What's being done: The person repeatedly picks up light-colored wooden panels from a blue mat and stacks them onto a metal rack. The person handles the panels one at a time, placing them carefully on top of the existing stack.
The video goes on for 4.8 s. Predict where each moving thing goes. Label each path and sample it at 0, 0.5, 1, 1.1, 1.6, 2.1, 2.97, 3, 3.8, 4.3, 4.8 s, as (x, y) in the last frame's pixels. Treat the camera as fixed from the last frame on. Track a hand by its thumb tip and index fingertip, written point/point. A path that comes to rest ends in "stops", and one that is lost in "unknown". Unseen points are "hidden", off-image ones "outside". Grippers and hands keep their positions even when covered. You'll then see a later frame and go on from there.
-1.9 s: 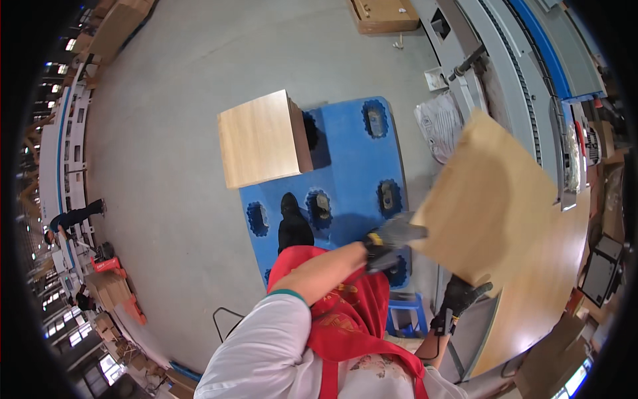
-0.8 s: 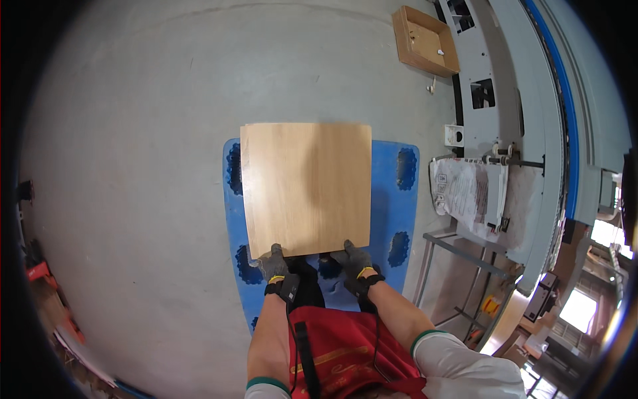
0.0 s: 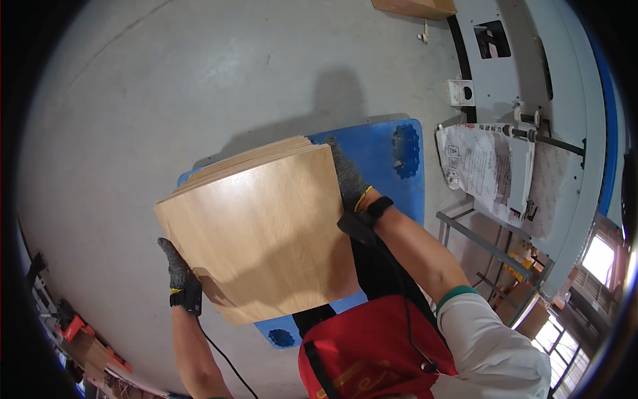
light wooden panel: (264, 231) (259, 238) (265, 237) (265, 237) (270, 247) stops
left hand: (161, 238)/(182, 235) (156, 259)/(183, 243) (326, 293)/(309, 277) (332, 289)/(313, 274) (289, 308)/(286, 299) (359, 335)/(365, 324) (324, 345)/(310, 326) (300, 326)/(286, 303) (303, 115)/(290, 142) (200, 87)/(203, 110) (184, 286)/(202, 276)
right hand: (314, 155)/(303, 148) (320, 123)/(302, 131) (205, 183)/(216, 177) (206, 183)/(219, 177) (493, 229)/(467, 213) (541, 316)/(537, 310) (417, 332)/(420, 326) (405, 333)/(407, 325) (357, 256)/(341, 248) (351, 257)/(355, 248) (342, 259)/(337, 242)

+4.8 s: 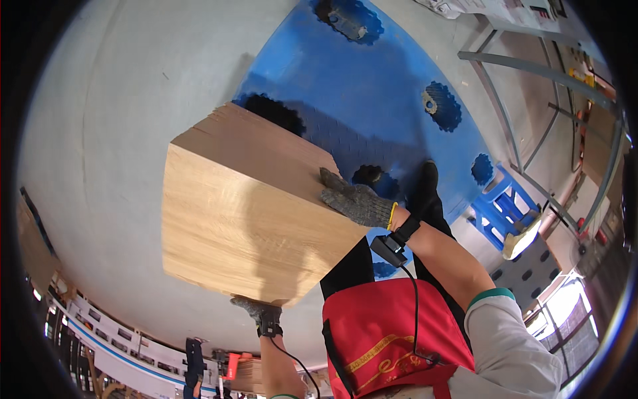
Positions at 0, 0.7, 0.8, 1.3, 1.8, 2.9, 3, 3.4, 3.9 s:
left hand: (232, 298)/(247, 277) (232, 297)/(245, 279) (231, 294)/(245, 277) (284, 333)/(288, 325) (522, 328)/(517, 304) (590, 269)/(583, 245) (594, 268)/(588, 244) unknown
right hand: (328, 200)/(325, 176) (332, 198)/(321, 178) (335, 197)/(326, 178) (449, 191)/(435, 176) unknown

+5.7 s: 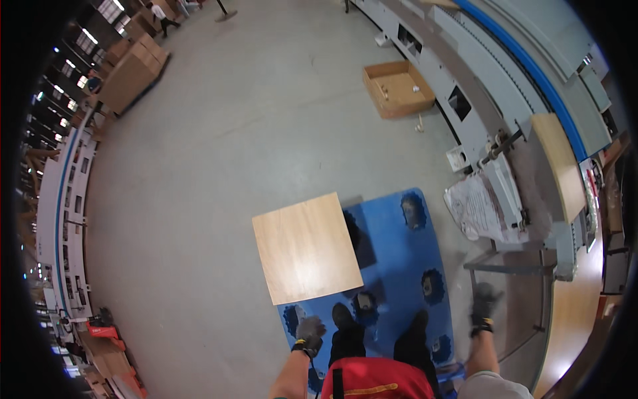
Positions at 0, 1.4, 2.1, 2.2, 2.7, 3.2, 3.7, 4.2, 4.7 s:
light wooden panel: (559, 165) (391, 288) (304, 248) (303, 247) (313, 246) (329, 257) (329, 257) (329, 257) hidden
light wooden panel: hidden hidden hidden hidden hidden hidden (567, 260) (457, 286) (320, 257)
left hand: (318, 322)/(319, 320) (338, 342)/(342, 338) (284, 294)/(292, 298) (282, 293)/(292, 297) (292, 303)/(302, 308) (410, 320)/(409, 325) (548, 302)/(542, 297) (398, 333)/(401, 329) (292, 311)/(299, 311)
right hand: (495, 290)/(487, 280) (431, 317)/(424, 314) (352, 279)/(351, 278) (346, 281)/(348, 280) (368, 303)/(369, 295) (567, 295)/(555, 279) (535, 321)/(535, 308) (490, 330)/(480, 323) (365, 293)/(364, 292)

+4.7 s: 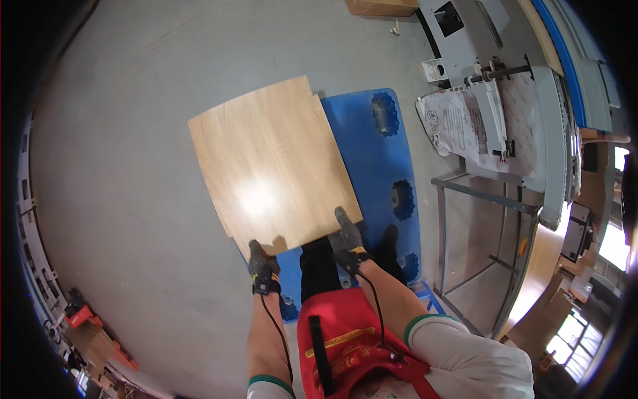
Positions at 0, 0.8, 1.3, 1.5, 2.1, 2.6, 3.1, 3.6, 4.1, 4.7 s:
light wooden panel: (276, 168) (267, 154) (252, 153) (252, 153) (252, 153) (252, 153) hidden hidden hidden hidden
light wooden panel: (542, 35) (542, 35) (542, 35) (574, 186) (551, 216) (357, 203) (269, 162) (271, 154) (262, 155) (246, 151)
left hand: (249, 242)/(258, 239) (237, 218)/(249, 226) (308, 264)/(312, 259) (413, 241)/(414, 232) (518, 247)/(511, 242) (306, 271)/(306, 267) (236, 227)/(252, 232) (226, 215)/(219, 223) (228, 218)/(220, 210) (256, 228)/(233, 221)
right hand: (340, 211)/(336, 208) (322, 193)/(320, 191) (488, 243)/(483, 230) (560, 242)/(551, 224) (535, 272)/(528, 256) (411, 242)/(398, 237) (328, 197)/(321, 196) (352, 183)/(365, 174) (321, 163)/(329, 159) (498, 239)/(491, 225)

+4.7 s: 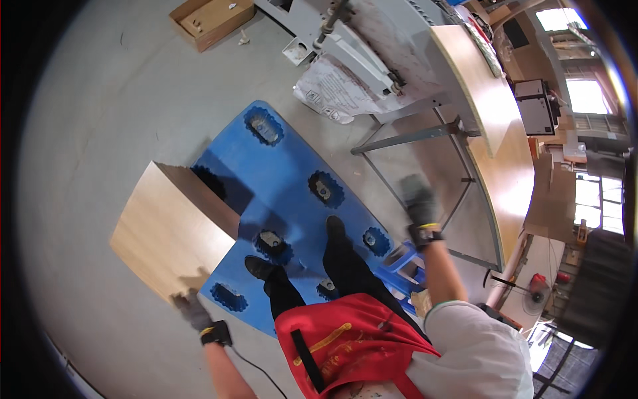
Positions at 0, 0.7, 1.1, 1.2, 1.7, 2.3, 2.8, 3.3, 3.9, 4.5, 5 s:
light wooden panel: (477, 85) (442, 136) (261, 230) (226, 246) (175, 234) (176, 232) (162, 231) (162, 231) (162, 231) hidden hidden
light wooden panel: hidden hidden outside outside outside outside (496, 93) (456, 142) (214, 251) (168, 236) (171, 231)
left hand: (192, 291)/(177, 292) (411, 204)/(402, 199) (255, 311)/(255, 301) (243, 309)/(240, 307) (183, 292)/(195, 291) (190, 299)/(198, 291) (349, 235)/(347, 221) (413, 203)/(400, 198) (236, 315)/(229, 311) (191, 292)/(199, 293) (192, 285)/(197, 292)
right hand: (425, 186)/(410, 175) (491, 203)/(469, 192) (337, 240)/(328, 238) (287, 250)/(284, 246) (224, 245)/(228, 240) (261, 257)/(255, 246) (512, 158)/(492, 149) (482, 204)/(466, 194) (279, 252)/(274, 250) (222, 244)/(225, 239) (222, 243)/(226, 239)

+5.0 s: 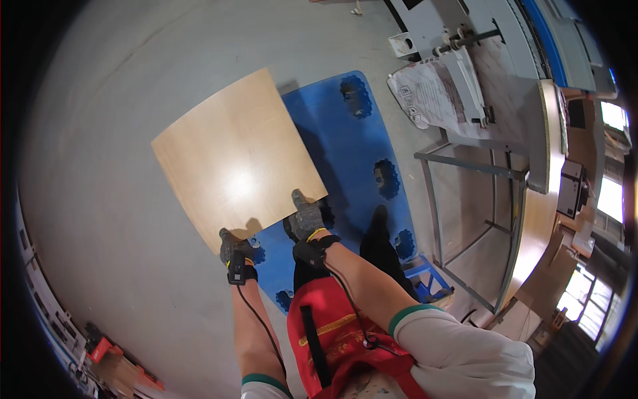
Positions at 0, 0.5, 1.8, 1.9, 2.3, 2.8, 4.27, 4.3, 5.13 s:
light wooden panel: (239, 163) (213, 150) (213, 150) (213, 150) hidden hidden hidden hidden hidden
light wooden panel: (551, 130) (551, 130) (292, 198) (268, 189) (233, 168) (233, 167) (205, 159) stops
light wooden panel: hidden hidden (545, 51) (545, 51) (545, 51) (545, 51) (583, 189) (583, 192) (267, 203)
left hand: (235, 229)/(234, 237) (361, 247)/(361, 239) (278, 274)/(280, 269) (258, 265)/(266, 266) (229, 241)/(237, 253) (197, 215)/(194, 213) (528, 206)/(521, 201) (523, 210)/(514, 203) (266, 269)/(253, 265)
right hand: (296, 194)/(297, 191) (520, 220)/(516, 209) (368, 213)/(354, 212) (344, 207)/(333, 207) (309, 190)/(299, 194) (315, 141)/(309, 127) (524, 220)/(517, 215) (523, 226)/(517, 217) (329, 220)/(326, 216)

